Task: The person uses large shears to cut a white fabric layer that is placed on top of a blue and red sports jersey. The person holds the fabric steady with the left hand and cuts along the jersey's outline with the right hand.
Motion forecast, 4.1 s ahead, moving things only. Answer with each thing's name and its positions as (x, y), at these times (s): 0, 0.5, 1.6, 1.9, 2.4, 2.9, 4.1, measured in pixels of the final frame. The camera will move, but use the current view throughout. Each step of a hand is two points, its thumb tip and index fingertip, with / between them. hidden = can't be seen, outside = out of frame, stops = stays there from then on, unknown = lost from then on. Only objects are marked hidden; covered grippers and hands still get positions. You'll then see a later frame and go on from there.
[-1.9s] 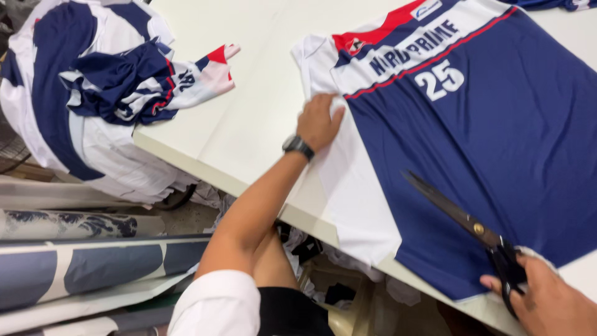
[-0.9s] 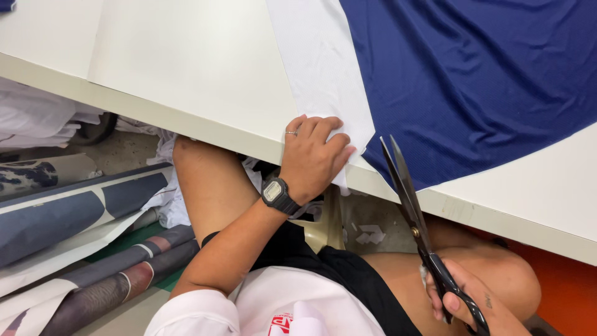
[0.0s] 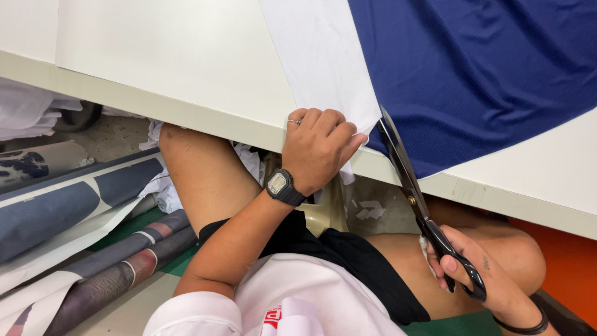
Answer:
large black-handled shears: (413, 201) (409, 194) (406, 179) (401, 170) (399, 167) (398, 157) (388, 144)
white fabric piece: (325, 61) (321, 63) (319, 58) (318, 56) (315, 55) (311, 47) (304, 41)
left hand: (363, 136)/(350, 133) (362, 135)/(347, 135) (360, 135)/(347, 135) (359, 136)/(346, 135) (357, 136)/(344, 134) (346, 136)/(335, 137) (343, 138)/(331, 140)
right hand: (448, 258)/(430, 254) (430, 249)/(423, 247) (425, 231)/(417, 233) (418, 219)/(413, 223) (408, 213)/(409, 224) (416, 201)/(411, 211) (405, 182)/(402, 200)

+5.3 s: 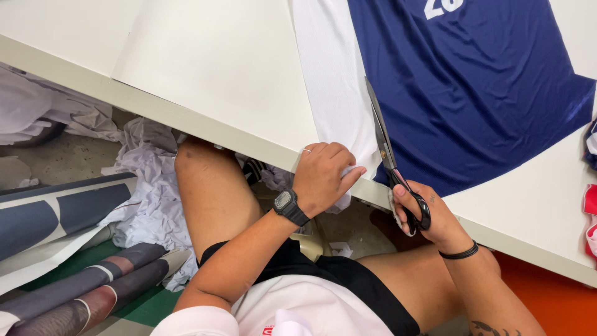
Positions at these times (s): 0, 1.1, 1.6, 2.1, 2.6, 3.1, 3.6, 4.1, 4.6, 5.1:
large black-handled shears: (385, 155) (381, 141) (380, 139) (376, 114) (373, 109) (368, 89) (367, 73) (361, 67) (359, 52) (359, 50)
white fabric piece: (336, 79) (337, 83) (336, 78) (336, 74) (335, 68) (333, 60) (331, 53) (330, 51) (328, 48) (328, 46)
left hand: (362, 170)/(351, 165) (346, 108)/(327, 60) stops
right hand: (398, 185)/(397, 206) (394, 168)/(387, 189) (392, 164)/(388, 187) (392, 138)/(384, 163) (386, 131)/(382, 157) (383, 109)/(378, 137) (384, 90)/(376, 122) (371, 87)/(372, 116) (377, 65)/(373, 102) (373, 70)/(372, 101)

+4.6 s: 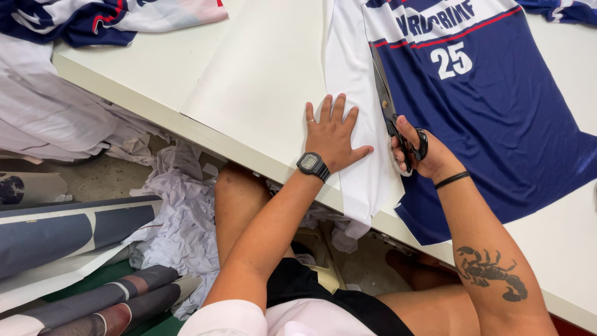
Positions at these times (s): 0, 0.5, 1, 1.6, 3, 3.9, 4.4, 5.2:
large black-handled shears: (386, 105) (385, 103) (471, 180) (520, 193) (522, 197) (520, 172) (496, 174) (446, 179)
blue and red jersey panel: (474, 107) (474, 107) (494, 131) (541, 198) (522, 178) (505, 176) (496, 163) (482, 142)
white fabric piece: (358, 101) (359, 99) (349, 116) (338, 142) (309, 122) (292, 127) (305, 112) (324, 87)
left hand: (370, 150)/(353, 108) (370, 150)/(353, 107) (371, 187)/(349, 158) (319, 67)/(310, 68) (301, 16)/outside (373, 131)/(359, 108) unknown
right hand: (402, 116)/(397, 145) (398, 120)/(396, 145) (470, 220)/(494, 206) (501, 232)/(534, 236) (494, 228)/(505, 238) (500, 213)/(532, 215) unknown

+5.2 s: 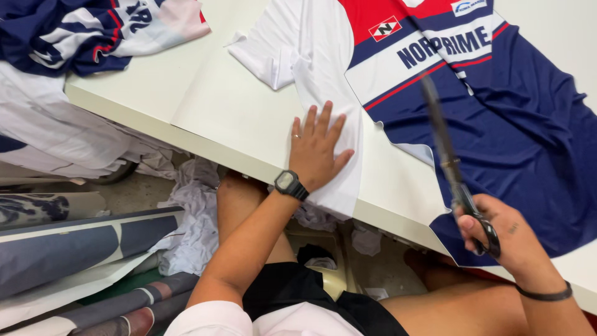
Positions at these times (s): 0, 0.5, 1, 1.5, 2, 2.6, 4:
large black-handled shears: (451, 168) (417, 187) (401, 162) (393, 156) (392, 153) (392, 154) (401, 146)
white fabric piece: (315, 84) (332, 102) (338, 106) (339, 106) (340, 105) (339, 105) (329, 97)
left hand: (348, 151)/(339, 112) (350, 124)/(324, 76) (348, 124)/(315, 78) unknown
right hand: (460, 216)/(458, 212) (438, 219)/(439, 234) (423, 192)/(419, 208) (415, 184)/(408, 202) (415, 179)/(409, 199) (408, 180)/(413, 202) (425, 177)/(423, 188)

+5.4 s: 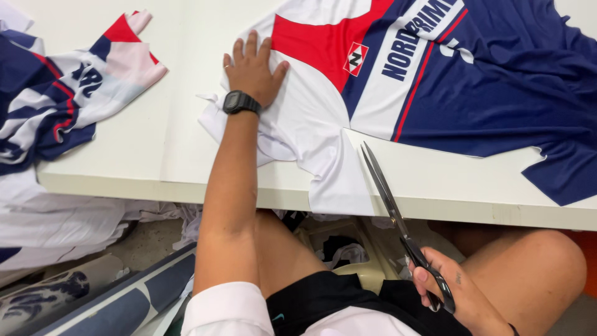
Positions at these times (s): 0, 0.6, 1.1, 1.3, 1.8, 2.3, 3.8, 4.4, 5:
large black-handled shears: (396, 217) (380, 193) (372, 178) (372, 177) (371, 176) (378, 175) (386, 153) (379, 141) (383, 139)
white fabric piece: (303, 117) (320, 104) (318, 103) (317, 103) (315, 105) (317, 105) (307, 106) stops
left hand: (287, 64)/(269, 37) (320, 117)/(289, 70) (320, 114)/(287, 69) (319, 114)/(286, 70) (319, 115)/(284, 71) (319, 115)/(284, 70) (314, 117)/(278, 73) stops
right hand: (415, 265)/(412, 269) (393, 233)/(382, 245) (381, 214)/(375, 230) (379, 211)/(376, 231) (378, 209)/(382, 235) (387, 209)/(393, 232) (403, 180)/(407, 201) (399, 167)/(405, 189) (402, 165)/(410, 184)

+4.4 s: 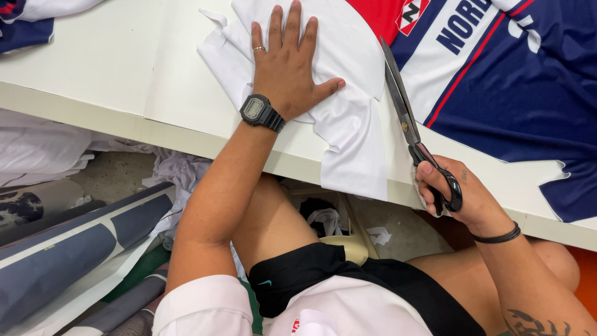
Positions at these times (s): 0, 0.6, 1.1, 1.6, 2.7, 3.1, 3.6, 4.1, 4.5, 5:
large black-handled shears: (408, 127) (412, 126) (421, 117) (419, 103) (417, 88) (412, 78) (415, 77) (412, 65) (401, 56) (401, 55)
white fabric piece: (336, 67) (336, 70) (336, 66) (331, 66) (324, 72) (325, 72) (323, 75) (320, 73) (316, 72) (315, 73)
left hand: (340, 84)/(311, 18) (340, 85)/(311, 19) (339, 82)/(306, 17) (337, 82)/(292, 16) (330, 85)/(284, 24) stops
right hand: (422, 161)/(420, 184) (425, 160)/(426, 181) (438, 153)/(449, 173) (445, 131)/(442, 157) (451, 112)/(449, 136) (444, 99)/(446, 125) (442, 101)/(461, 125) (448, 85)/(452, 112) (437, 74)/(443, 102) (436, 73)/(445, 100)

